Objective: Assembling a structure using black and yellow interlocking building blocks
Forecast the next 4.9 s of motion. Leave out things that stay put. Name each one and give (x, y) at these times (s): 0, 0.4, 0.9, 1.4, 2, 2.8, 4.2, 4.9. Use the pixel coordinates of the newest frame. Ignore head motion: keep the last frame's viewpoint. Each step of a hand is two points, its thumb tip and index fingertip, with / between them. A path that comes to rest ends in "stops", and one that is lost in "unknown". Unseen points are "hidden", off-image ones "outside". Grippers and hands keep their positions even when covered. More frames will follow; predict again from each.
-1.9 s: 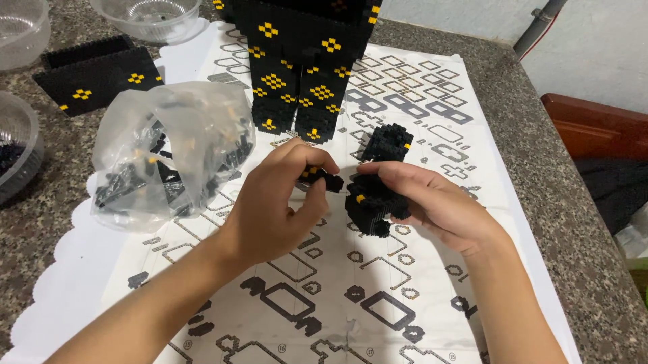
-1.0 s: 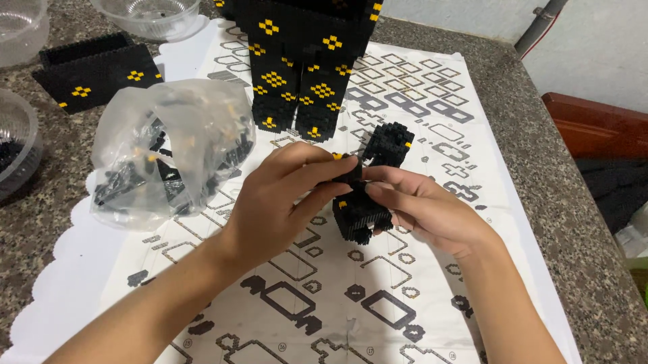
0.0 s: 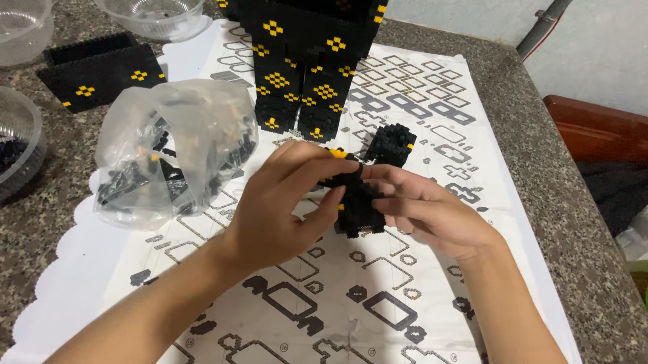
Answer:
small black and yellow block ring: (342, 169) (350, 176) (359, 179) (361, 183) (361, 192) (349, 199) (349, 184) (380, 149)
chunky black block assembly: (359, 209) (362, 206) (364, 208) (366, 208) (360, 171) (354, 169) (373, 191) (393, 169)
left hand: (339, 186)/(351, 167) (360, 202)/(348, 198) (357, 203)/(363, 199) (359, 211)/(366, 206) (347, 188)/(346, 141) (334, 205)/(350, 162) (336, 169)/(350, 183) (308, 184)/(315, 190)
right hand: (379, 205)/(355, 174) (381, 214)/(360, 168) (379, 210)/(359, 169) (384, 193)/(362, 166) (371, 206)/(369, 140) (364, 212)/(367, 164) (345, 236)/(360, 140) (356, 198)/(370, 161)

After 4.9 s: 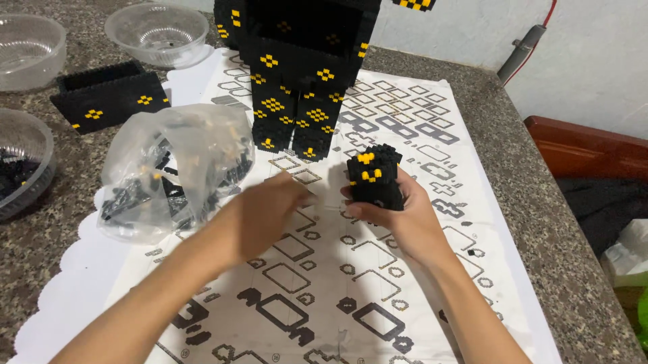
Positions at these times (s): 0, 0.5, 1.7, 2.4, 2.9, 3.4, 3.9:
small black and yellow block ring: (369, 169) (365, 171) hidden (271, 212) (275, 218) (287, 218) (311, 176)
chunky black block assembly: (379, 188) (382, 186) (376, 196) (378, 186) (378, 186) (377, 187) (359, 200)
small white plastic hammer: hidden (349, 166) (365, 171) hidden hidden (196, 188) (196, 188)
left hand: (301, 202)/(308, 207) (337, 175)/(349, 169) (344, 188)/(335, 208) (253, 175)/(266, 168) (264, 238)/(283, 200) (281, 247)/(306, 225) (312, 210)/(317, 154)
right hand: (345, 215)/(358, 181) (346, 210)/(357, 179) (340, 216)/(360, 170) (340, 212)/(365, 158) (341, 210)/(368, 158) (341, 210)/(367, 158) (330, 232)/(342, 174)

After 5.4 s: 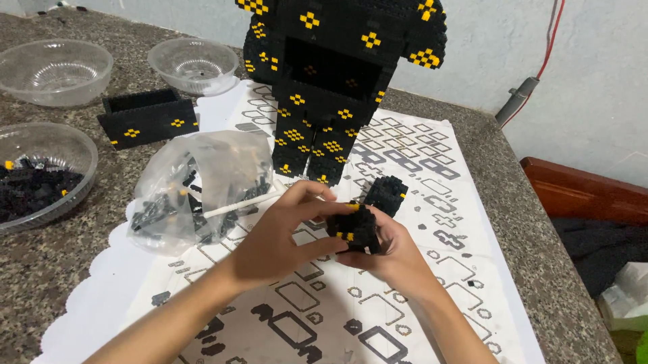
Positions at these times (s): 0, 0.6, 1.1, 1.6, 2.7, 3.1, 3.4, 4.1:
small black and yellow block ring: (348, 224) (325, 196) (330, 206) (335, 207) (326, 223) (330, 228) (334, 229) (340, 221)
left hand: (342, 242)/(353, 209) (326, 224)/(317, 171) (339, 242)/(336, 181) (336, 238)/(334, 180) (337, 253)/(340, 199) (343, 257)/(346, 206) (343, 249)/(352, 203) (346, 252)/(348, 195)
right hand: (336, 257)/(342, 225) (348, 253)/(348, 205) (352, 259)/(348, 211) (364, 253)/(340, 220) (339, 262)/(349, 205) (339, 258)/(349, 207) (346, 255)/(353, 204) (347, 257)/(351, 209)

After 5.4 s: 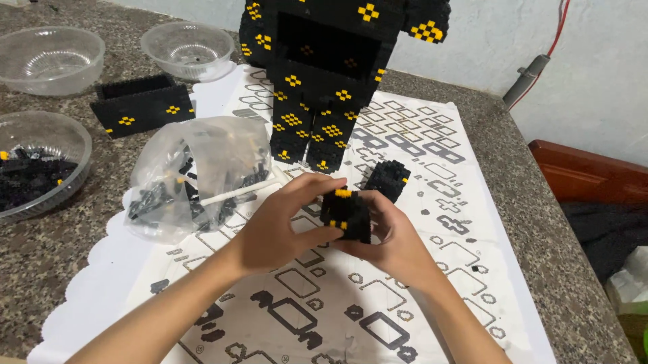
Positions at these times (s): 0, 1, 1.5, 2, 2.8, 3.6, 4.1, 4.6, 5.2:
small black and yellow block ring: (341, 209) (336, 214) (338, 215) (338, 217) (343, 213) (334, 191) (333, 193) (338, 199) (330, 191)
chunky black block assembly: (357, 221) (361, 219) (357, 223) (357, 222) (360, 220) (390, 187) stops
left hand: (336, 229)/(346, 181) (339, 238)/(346, 193) (342, 236)/(349, 193) (343, 240)/(348, 193) (340, 230)/(348, 196) (328, 203)/(336, 186) (329, 203)/(336, 187) (335, 222)/(330, 199) (325, 214)/(332, 171)
right hand: (335, 247)/(343, 201) (346, 248)/(348, 199) (339, 248)/(342, 205) (335, 252)/(340, 206) (342, 247)/(344, 201) (385, 200)/(394, 170) (379, 204)/(388, 172) stops

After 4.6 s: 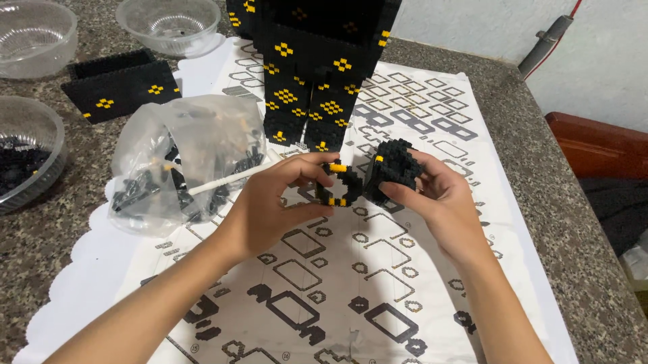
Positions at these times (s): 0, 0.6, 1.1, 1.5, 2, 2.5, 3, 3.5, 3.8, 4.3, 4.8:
small black and yellow block ring: (338, 185) (329, 176) (282, 184) (298, 216) (301, 194) (299, 191) (306, 184) (315, 185) (322, 176) (317, 166) (318, 172)
chunky black block assembly: (392, 172) (393, 171) (393, 170) (399, 168) (398, 167) (397, 167) (388, 172) (365, 195) (367, 193) (395, 170) (386, 171)
left hand: (335, 210)/(329, 185) (324, 202)/(330, 153) (284, 156)/(283, 140) (322, 208)/(314, 181) (331, 225)/(315, 182) (329, 213)/(312, 174) (328, 216)/(327, 169) (321, 218)/(324, 156) (326, 205)/(325, 179) (322, 184)/(318, 167) (326, 190)/(324, 168)
right hand: (379, 190)/(389, 153) (380, 191)/(392, 153) (378, 193)/(390, 154) (392, 183)/(404, 148) (384, 187)/(399, 150) (383, 184)/(397, 149) (373, 196)/(386, 156) (355, 217)/(363, 175) (359, 215)/(367, 175) (390, 180)/(398, 152) (371, 191)/(387, 158)

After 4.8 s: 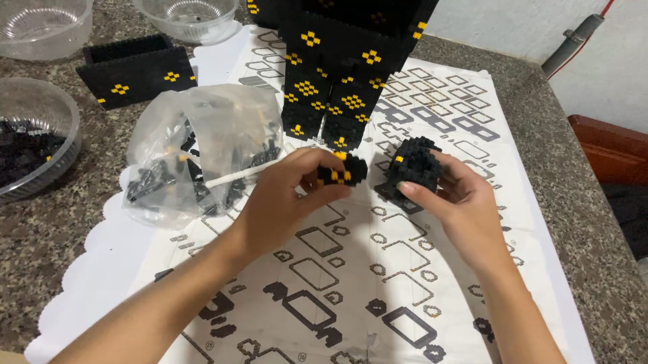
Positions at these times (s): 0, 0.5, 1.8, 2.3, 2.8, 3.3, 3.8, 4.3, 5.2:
small black and yellow block ring: (342, 169) (340, 161) (365, 195) (378, 188) (379, 190) (372, 190) (368, 193) (359, 204) (355, 188)
chunky black block assembly: (411, 170) (412, 171) (371, 225) (385, 214) (387, 216) (384, 214) (385, 209) (387, 212) (385, 201)
left hand: (350, 188)/(348, 165) (339, 185)/(341, 168) (372, 206)/(379, 186) (360, 194)/(379, 170) (363, 200)/(374, 190) (361, 201)/(365, 195) (361, 209)/(361, 210) (347, 219)/(373, 194) (346, 206)/(357, 153)
right hand: (395, 191)/(412, 156) (397, 191)/(413, 154) (387, 215)/(362, 196) (408, 185)/(372, 183) (403, 196)/(366, 190) (399, 194)/(361, 180) (395, 194)/(362, 183) (381, 214)/(407, 232) (363, 230)/(390, 168)

